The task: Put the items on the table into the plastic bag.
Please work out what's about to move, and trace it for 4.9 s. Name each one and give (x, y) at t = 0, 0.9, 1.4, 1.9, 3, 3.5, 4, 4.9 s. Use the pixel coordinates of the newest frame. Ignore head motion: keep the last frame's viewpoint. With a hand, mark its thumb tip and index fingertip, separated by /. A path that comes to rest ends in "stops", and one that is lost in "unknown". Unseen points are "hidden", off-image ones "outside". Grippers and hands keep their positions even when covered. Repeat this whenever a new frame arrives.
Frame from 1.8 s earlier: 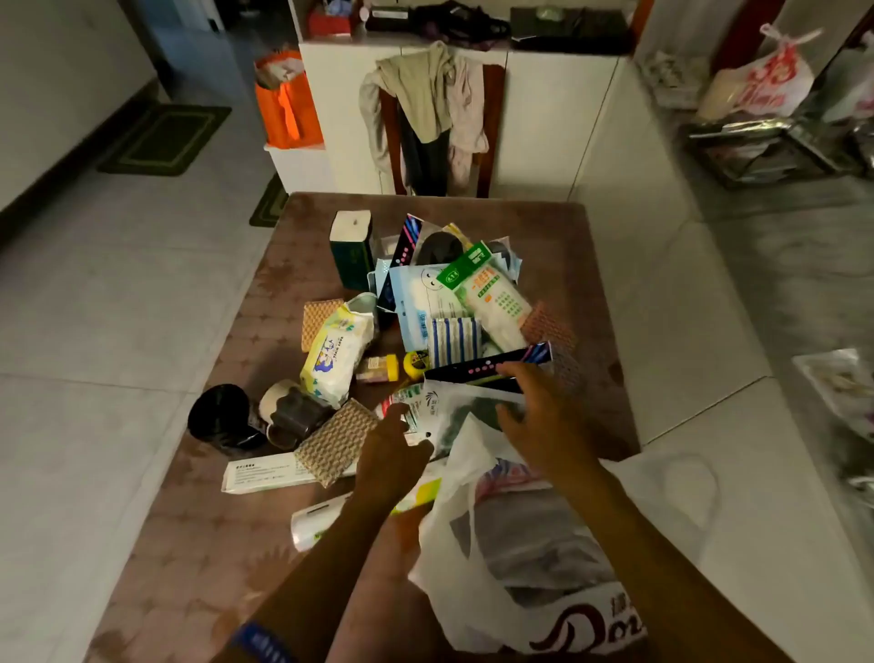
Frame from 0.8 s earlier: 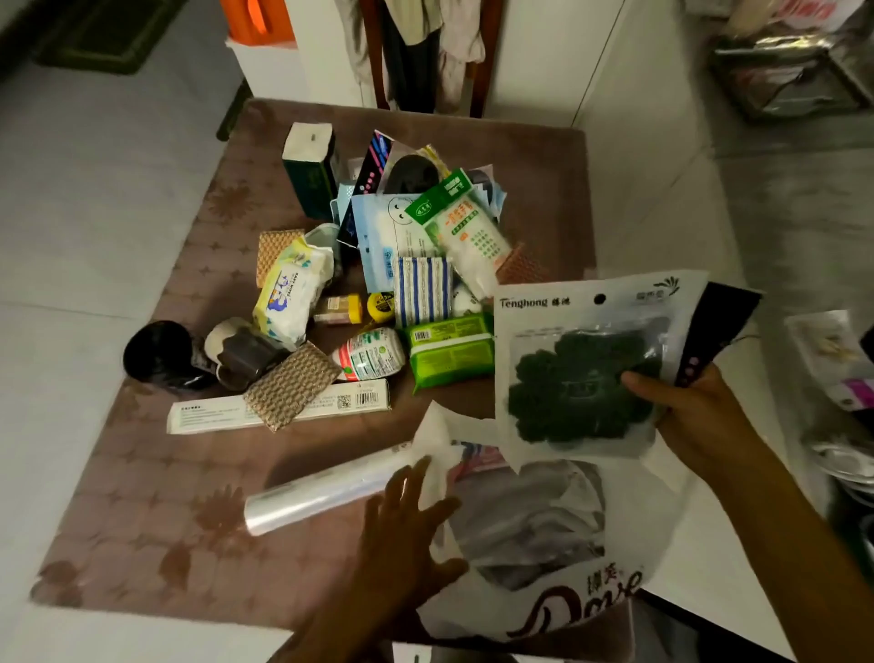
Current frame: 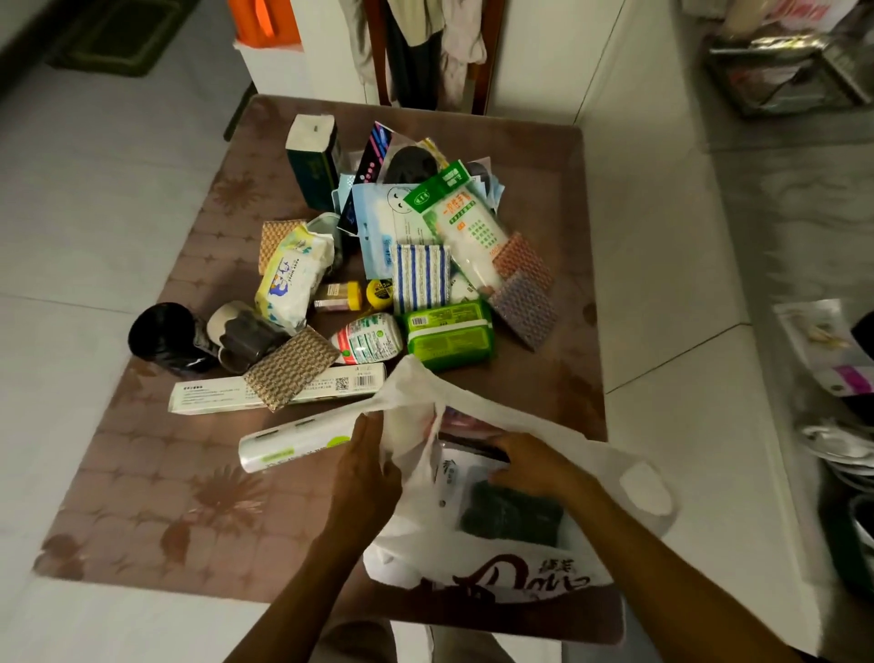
white Dove plastic bag: (492, 513) (469, 527) (467, 513) (454, 479) (444, 473) (473, 492) (440, 454) (402, 443)
packaged dark green coaster with black packet: (498, 495) (400, 434) stops
roll of plastic wrap: (317, 433) (318, 411) (546, 366) (438, 463) (494, 470) stops
long aluminium foil box: (277, 388) (277, 388) (277, 388) (277, 388) (325, 268) (456, 386) (471, 419) (365, 397)
lime green soft packet: (449, 335) (449, 335) (449, 335) (449, 335) (449, 335) (449, 335) (449, 335) (419, 325)
left hand: (392, 465)/(384, 417) (355, 498)/(363, 454) (412, 496)/(397, 433) (291, 399)/(312, 358) (334, 383)/(348, 415) (363, 370)/(387, 379) (328, 376)/(325, 304) (307, 376)/(324, 358)
right hand: (486, 476)/(481, 438) (326, 418)/(321, 386) (492, 427)/(504, 366) (467, 480)/(467, 459) (442, 345)/(448, 315) (521, 482)/(517, 438) (559, 455)/(553, 410) (426, 322)/(427, 306)

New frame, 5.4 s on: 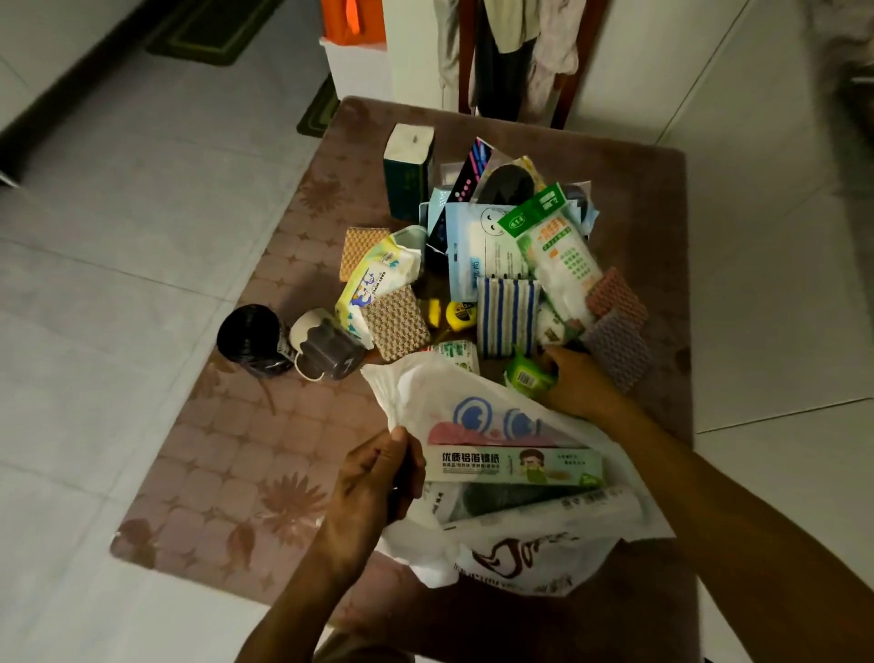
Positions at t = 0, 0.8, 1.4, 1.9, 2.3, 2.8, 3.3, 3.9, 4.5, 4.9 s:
white Dove plastic bag: (498, 492) (500, 532) (501, 518) (503, 526) (493, 517) (502, 473) (530, 486) (530, 486) (493, 494) (508, 486)
lime green soft packet: (529, 376) (441, 452) stops
white bottle with green cap: (452, 357) (452, 357) (509, 354) (569, 516) (544, 477) stops
purple-grey sponge: (617, 350) (617, 350) (617, 350) (617, 350) (617, 350) (617, 350) (617, 350) (611, 340) (505, 460) (507, 406)
left hand: (400, 427)/(417, 476) (374, 420)/(397, 456) (374, 398)/(405, 413) (430, 421)/(460, 432) (413, 415)/(445, 425) (321, 368)/(367, 387) (368, 397)/(344, 347) (469, 474)/(488, 457) (455, 385)/(461, 358) (464, 395)/(506, 343)
right hand: (525, 392)/(542, 379) (451, 403)/(443, 402) (514, 400)/(533, 330) (586, 545)/(563, 465) (655, 484)/(673, 472) (720, 417)/(694, 449) (690, 390)/(723, 384) (605, 352)/(631, 320) (515, 460)/(503, 418) (596, 352)/(588, 335)

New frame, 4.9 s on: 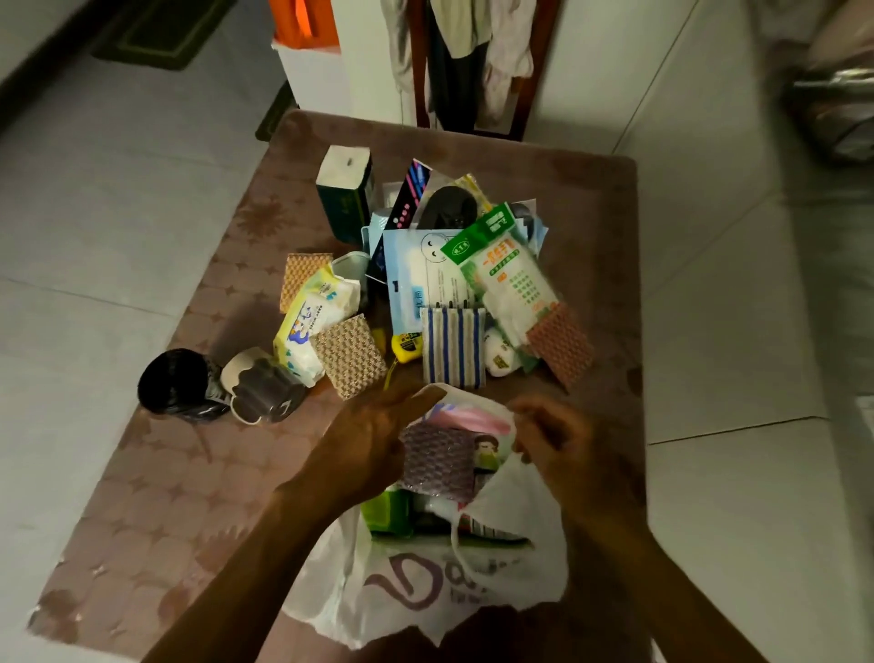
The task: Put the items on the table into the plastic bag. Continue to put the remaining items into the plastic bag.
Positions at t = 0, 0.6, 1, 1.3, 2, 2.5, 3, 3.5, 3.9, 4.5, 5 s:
white Dove plastic bag: (444, 540) (444, 525) (415, 556) (414, 561) (427, 561) (425, 545) (433, 547) (408, 537) (406, 549) (404, 556) (433, 511)
reddish-pink sponge: (561, 344) (580, 350) (410, 482) (411, 504) stops
blue and white striped sponge: (453, 346) (453, 346) (453, 346) (453, 346) (453, 346) (452, 334) (485, 475) (485, 505) stops
beige woven sponge: (350, 355) (350, 355) (350, 355) (350, 355) (350, 355) (350, 355) (350, 355) (347, 351) (386, 302) (387, 435) (419, 442)
left hand: (393, 447)/(435, 390) (379, 425)/(426, 384) (359, 447)/(406, 420) (357, 472)/(394, 443) (354, 458)/(403, 434) (372, 424)/(422, 383) (387, 432)/(429, 388) (328, 419)/(371, 394) (344, 437)/(374, 396) (329, 457)/(377, 398) (373, 407)/(408, 363)
right hand: (529, 395)/(520, 377) (569, 376)/(570, 362) (441, 498)/(456, 453) (479, 590)/(478, 574) (489, 387)/(495, 358) (448, 342)/(466, 324) (490, 475)/(499, 432) (355, 347)/(360, 312) (384, 304)/(398, 295) (430, 494)/(407, 415) (504, 329)/(533, 297)

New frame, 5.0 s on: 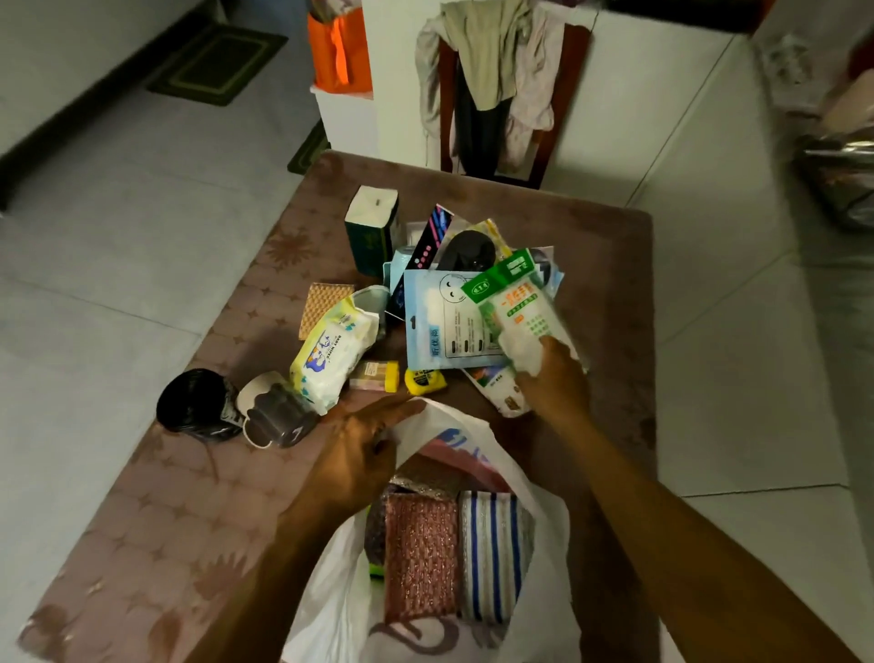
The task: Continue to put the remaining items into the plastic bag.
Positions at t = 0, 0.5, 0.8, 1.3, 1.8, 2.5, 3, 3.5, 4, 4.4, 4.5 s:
white Dove plastic bag: (437, 554) (439, 563) (384, 603) (406, 593) (418, 542) (377, 597) (399, 593) (436, 565) (440, 539) (434, 572) (429, 578)
green and white disposable glove packs: (520, 312) (590, 311) (518, 463) (426, 532) (335, 552) stops
light blue flat packet: (449, 320) (449, 320) (449, 320) (449, 320) (475, 349) (484, 539) (413, 545) (443, 554) stops
white packet with pink pad: hidden hidden (510, 281) (510, 281) (510, 281) (510, 281) (510, 281) (499, 328) (501, 325) (537, 356) (554, 423)
left hand: (384, 441)/(422, 399) (387, 443)/(420, 396) (365, 443)/(411, 403) (354, 447)/(403, 413) (360, 432)/(405, 397) (354, 443)/(394, 413) (340, 460)/(386, 425) (380, 437)/(397, 418) (375, 441)/(392, 423) (373, 453)/(395, 420) (361, 459)/(395, 417)
right hand: (516, 371)/(546, 341) (569, 351)/(572, 341) (488, 550)/(472, 541) (413, 586)/(445, 515) (466, 391)/(468, 340) (469, 549)/(438, 520) (404, 585)/(407, 498) (493, 385)/(512, 345) (501, 339)/(525, 322) (605, 359)/(600, 348) (649, 433)/(633, 412)

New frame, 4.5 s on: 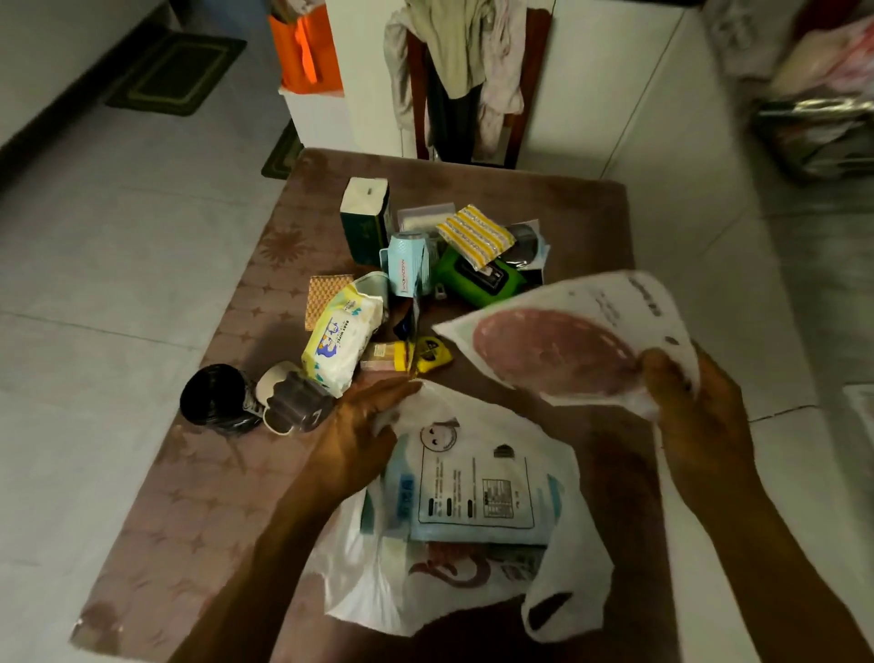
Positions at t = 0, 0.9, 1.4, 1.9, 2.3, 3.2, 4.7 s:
white Dove plastic bag: (464, 519) (448, 518) (447, 508) (439, 509) (430, 504) (452, 535) (494, 550)
white packet with pink pad: (571, 346) (463, 502) stops
packaged black eye mask: (411, 321) (411, 321) (523, 270) (437, 478) (443, 461) stops
left hand: (389, 424)/(417, 382) (367, 421)/(408, 388) (379, 415)/(394, 385) (371, 424)/(409, 386) (331, 418)/(335, 407) (390, 431)/(402, 380) (339, 397)/(340, 462)
right hand: (650, 352)/(635, 336) (427, 363)/(444, 331) (529, 275)/(561, 270) (470, 550)/(453, 483) (533, 522)/(549, 460) (610, 592)/(639, 551) (645, 426)/(688, 386)

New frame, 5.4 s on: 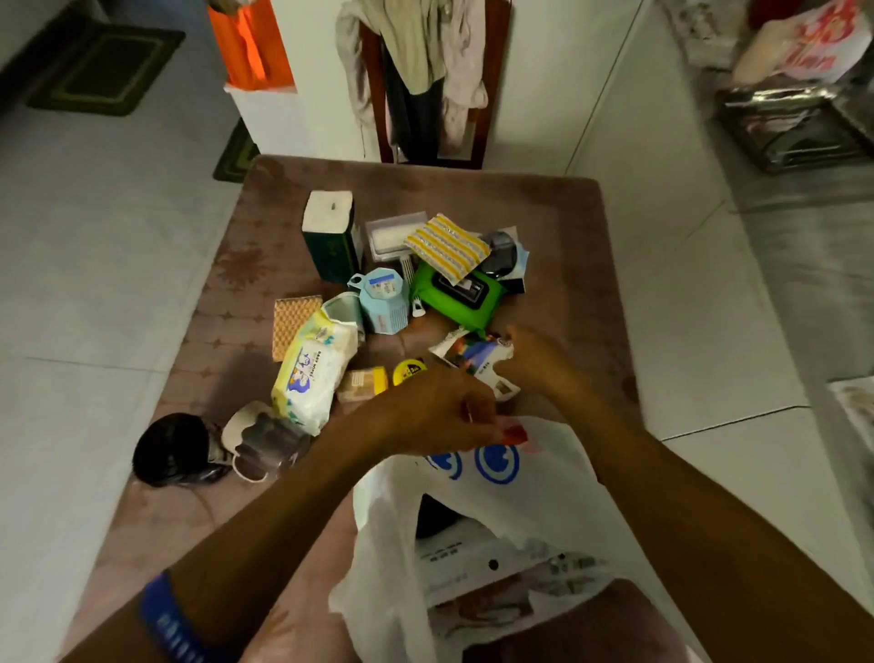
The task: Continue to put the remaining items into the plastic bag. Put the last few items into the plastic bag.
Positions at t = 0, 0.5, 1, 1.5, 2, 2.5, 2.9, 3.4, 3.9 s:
white Dove plastic bag: (492, 533) (504, 537) (484, 560) (462, 548) (446, 527) (478, 524) (422, 538) (453, 537) (466, 535)
small white pouch with colourful print: (478, 361) (496, 360) (506, 511) (419, 482) (419, 482) (419, 482) (419, 482) (419, 482) hidden
yellow tape measure: (410, 372) (410, 372) (410, 372) (410, 372) (420, 352) (397, 508) (373, 486) stops
toothpick jar with yellow lid: (363, 383) (363, 383) (363, 383) (363, 383) (363, 383) (363, 383) (360, 381) (422, 373) (401, 531)
left hand: (511, 430)/(489, 430) (469, 514)/(487, 485) (450, 454)/(484, 425) (370, 455)/(423, 426) (333, 457)/(379, 418) (310, 484)/(369, 415) (299, 465)/(360, 411) (301, 481)/(361, 417) (297, 502)/(356, 444)
right hand: (489, 364)/(507, 336) (497, 361)/(508, 344) (511, 519)/(507, 488) (445, 394)/(441, 391) (411, 366)/(424, 342) (380, 518)/(396, 490) (339, 385)/(348, 346) (414, 403)/(425, 379) (387, 469)/(402, 467)

